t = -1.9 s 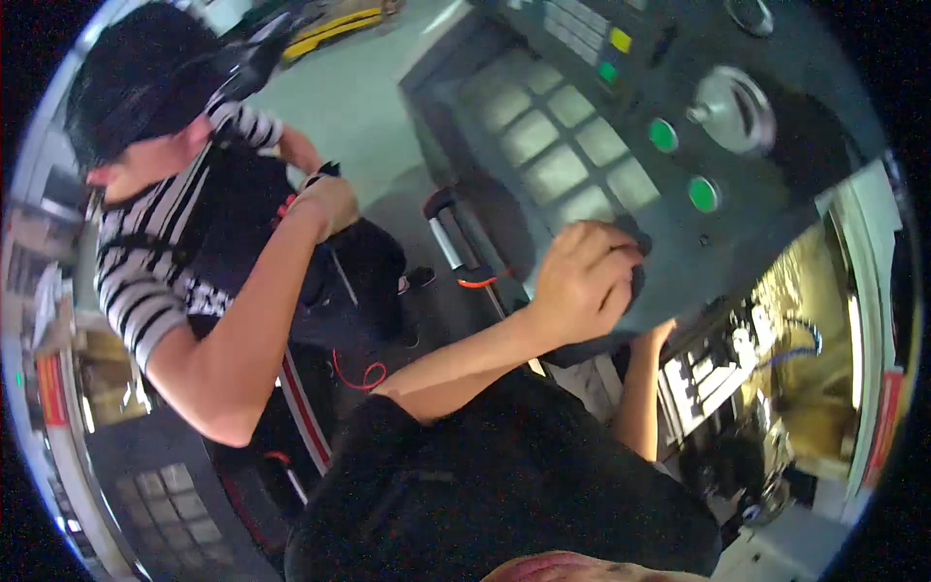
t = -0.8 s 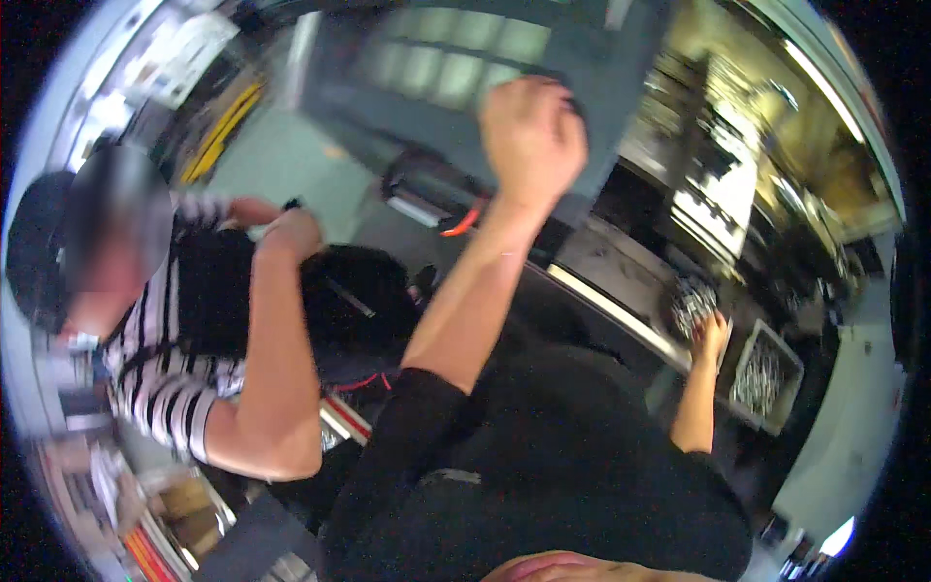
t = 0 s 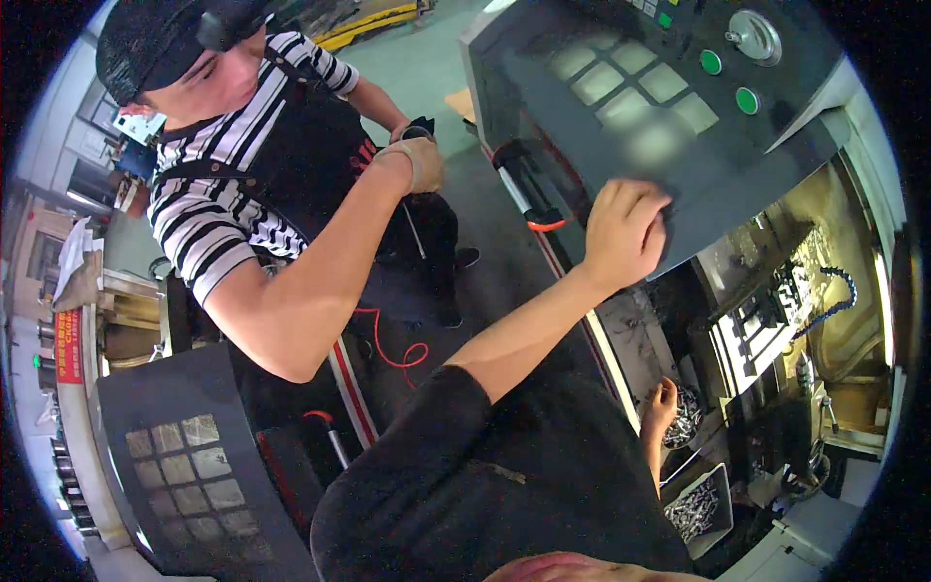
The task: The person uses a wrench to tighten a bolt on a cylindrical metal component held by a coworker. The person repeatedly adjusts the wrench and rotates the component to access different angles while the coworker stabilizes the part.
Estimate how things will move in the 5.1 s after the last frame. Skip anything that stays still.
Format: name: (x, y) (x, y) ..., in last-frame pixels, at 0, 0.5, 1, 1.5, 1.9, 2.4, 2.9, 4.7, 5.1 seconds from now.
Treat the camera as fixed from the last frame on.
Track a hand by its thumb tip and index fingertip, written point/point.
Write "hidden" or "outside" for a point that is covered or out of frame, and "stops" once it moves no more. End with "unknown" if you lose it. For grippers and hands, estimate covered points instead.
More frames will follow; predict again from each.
open-end wrench: hidden hidden hidden hidden hidden (438, 202) (457, 232) (585, 331) (589, 318)
left hand: (656, 219)/(663, 201) (534, 287)/(533, 264) (506, 300)/(504, 282) (504, 304)/(501, 288) (504, 307)/(502, 294) (476, 310)/(475, 300) (455, 325)/(454, 315) (480, 316)/(483, 308) (473, 295)/(489, 286)
right hand: (658, 385)/(663, 379) (641, 362)/(643, 355) (614, 353)/(614, 345) (612, 359)/(612, 351) (609, 355)/(610, 347) (552, 326)/(549, 316) (449, 216)/(425, 225) (553, 333)/(553, 324) (555, 313)/(557, 299)

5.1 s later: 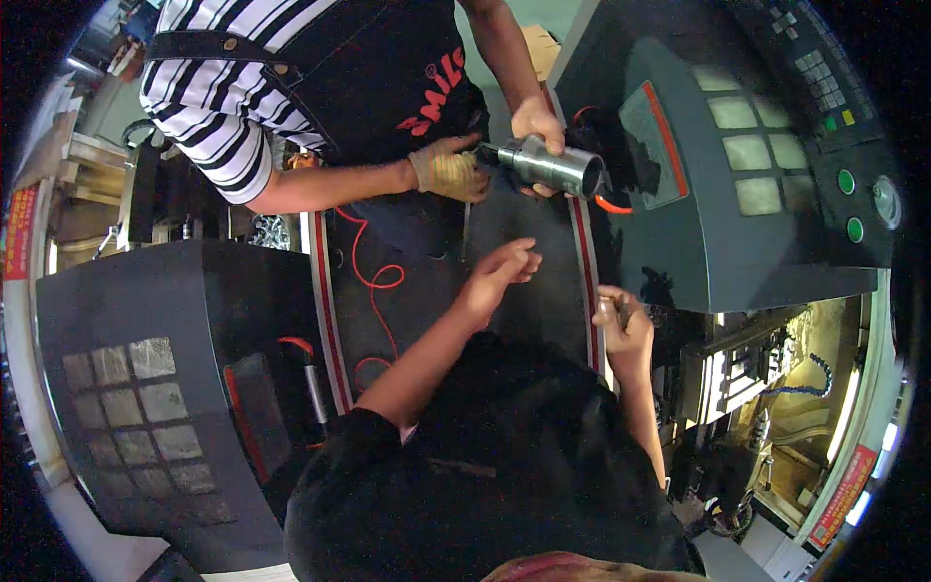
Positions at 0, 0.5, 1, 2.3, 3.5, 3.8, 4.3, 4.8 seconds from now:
cylindrical steel collet: (553, 166) (531, 172) (567, 242) (622, 304) (625, 317) (624, 310) stops
open-end wrench: (611, 308) hidden hidden (640, 323) (634, 334) (635, 333) (632, 336) (627, 334)
left hand: (517, 250)/(532, 244) (491, 172)/(534, 175) (514, 199)/(541, 196) (593, 319)/(585, 231) (621, 339)/(591, 214) (620, 324)/(590, 210) (622, 315)/(587, 204) (612, 306)/(586, 206)
right hand: (602, 302)/(604, 287) (527, 197)/(577, 149) (563, 264)/(600, 235) (650, 322)/(628, 279) (636, 353)/(631, 286) (639, 349)/(636, 284) (622, 347)/(639, 285) (626, 349)/(628, 284)

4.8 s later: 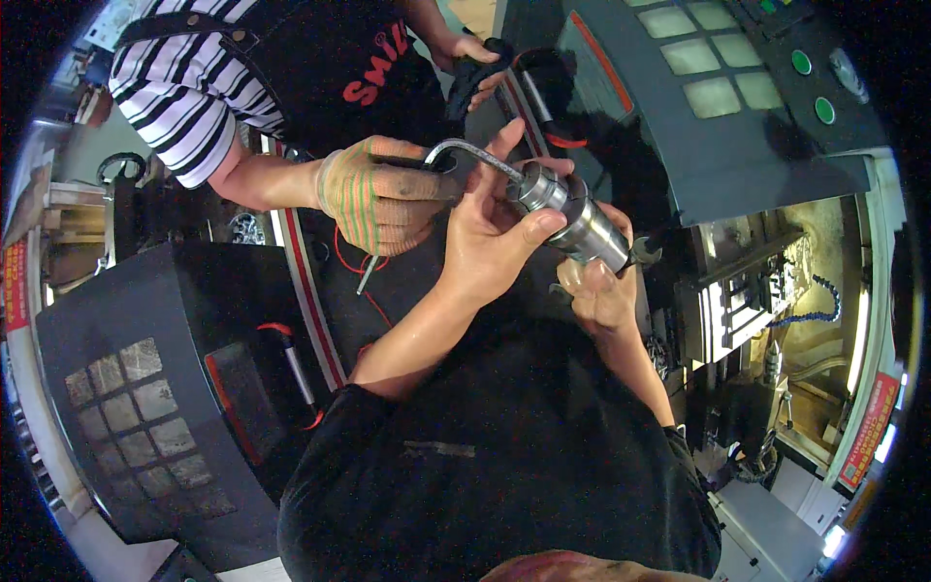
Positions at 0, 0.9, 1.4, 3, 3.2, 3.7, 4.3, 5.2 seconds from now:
cylindrical steel collet: (572, 217) (507, 195) (486, 169) (476, 159) (467, 165) (465, 162) (478, 158) (500, 165)
open-end wrench: (608, 269) (597, 242) hidden (763, 267) (739, 292) (638, 260) (607, 248) (571, 247)
left hand: (565, 218)/(516, 122) (444, 121)/(475, 135) (437, 105)/(461, 108) (434, 89)/(494, 84) (427, 91)/(509, 85) (438, 105)/(461, 94) (421, 91)/(447, 88) (442, 99)/(463, 99)
right hand: (595, 268)/(592, 207) (568, 260)/(590, 213) (594, 253)/(608, 228) (721, 274)/(713, 249) (737, 284)/(736, 265) (690, 285)/(672, 249) (636, 277)/(631, 251) (577, 282)/(586, 243)

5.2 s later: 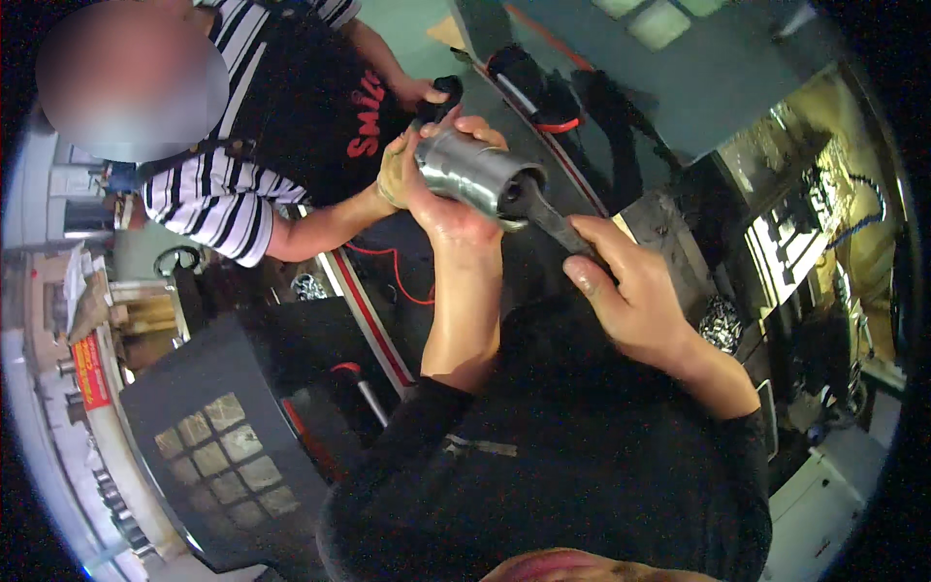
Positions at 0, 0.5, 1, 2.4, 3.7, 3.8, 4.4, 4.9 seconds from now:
cylindrical steel collet: (480, 176) (529, 190) (541, 212) (571, 200) (558, 169) (558, 169) (516, 164) (476, 152)
open-end wrench: (560, 230) (607, 241) hidden hidden (614, 241) (612, 247) (596, 245) (615, 190)
left hand: (409, 139)/(427, 132) (431, 142)/(463, 141) (452, 172)/(484, 140) (576, 167)/(557, 140) (538, 126)/(530, 107) (534, 126)/(529, 107) (447, 115)/(461, 97) (402, 97)/(438, 74)
right hand: (574, 261)/(575, 221) (589, 254)/(604, 233) (609, 258)/(612, 234) (644, 267)/(649, 226) (628, 244)/(613, 281) (628, 244)/(609, 286) (605, 254)/(581, 274) (636, 218)/(670, 199)

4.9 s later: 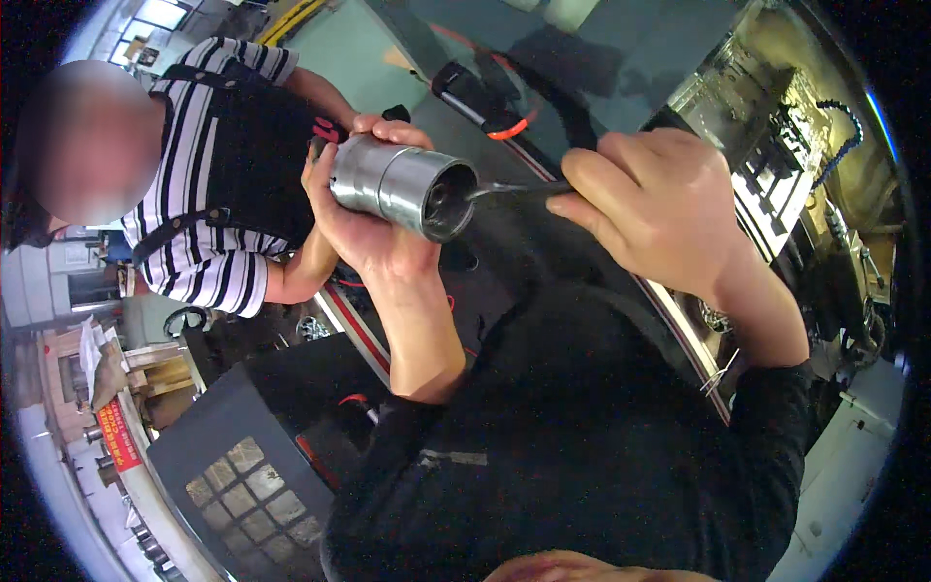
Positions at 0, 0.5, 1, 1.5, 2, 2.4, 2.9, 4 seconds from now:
cylindrical steel collet: (403, 186) (399, 181) (397, 182) (398, 199) (402, 205) (438, 185) (444, 188) (348, 196)
open-end wrench: (535, 189) (486, 160) (482, 174) (480, 190) (494, 199) (552, 189) hidden (463, 152)
left hand: (324, 155)/(355, 124) (322, 152)/(357, 122) (317, 158)/(342, 126) (311, 168)/(342, 140) (322, 177)/(348, 149) (374, 153)/(387, 144) (384, 157)/(397, 143) (270, 180)/(292, 149)
right hand: (565, 211)/(592, 184) (532, 162)/(544, 133) (511, 187)/(537, 154) (504, 193)/(538, 165) (504, 213)/(545, 203) (547, 199)/(578, 209) (555, 213)/(564, 225) (500, 167)/(530, 145)

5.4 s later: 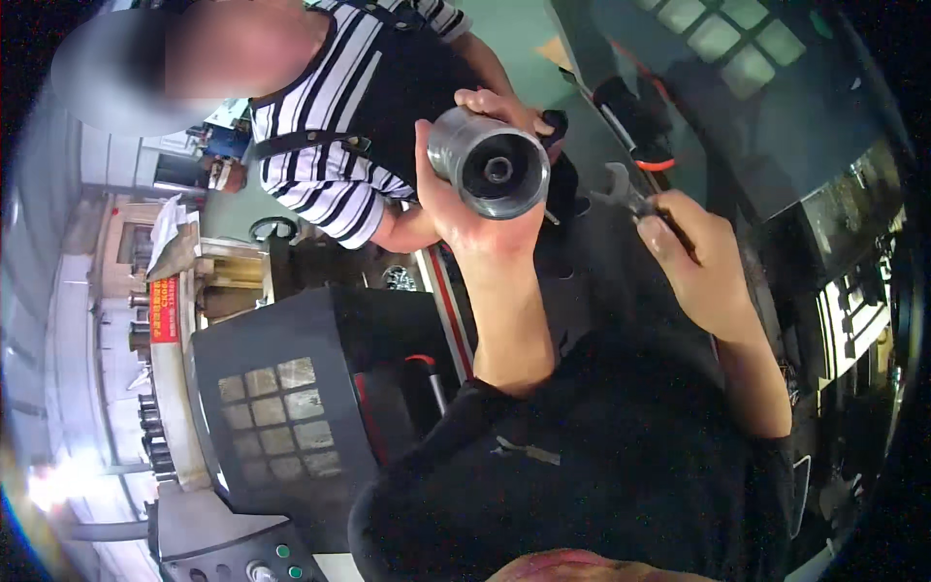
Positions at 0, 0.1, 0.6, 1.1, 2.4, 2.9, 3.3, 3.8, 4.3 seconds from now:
cylindrical steel collet: (487, 163) (478, 166) (473, 172) (496, 173) (518, 183) (533, 189) (614, 235) (642, 245) (649, 251)
open-end wrench: (643, 208) (641, 211) (639, 225) (643, 235) (640, 244) (614, 257) (677, 295) hidden hidden
left hand: (416, 128)/(445, 105) (419, 136)/(441, 113) (421, 144)/(443, 121) (419, 137)/(463, 109) (443, 145)/(485, 123) (455, 155)/(492, 132) (581, 203)/(568, 173) (666, 235)/(633, 195) (681, 255)/(647, 210)
right hand: (644, 224)/(647, 211) (640, 230)/(645, 219) (636, 244)/(642, 227) (639, 253)/(645, 235) (644, 267)/(650, 257) (620, 279)/(615, 283) (679, 298)/(657, 307) (705, 301)/(682, 310) (704, 296)/(684, 281)

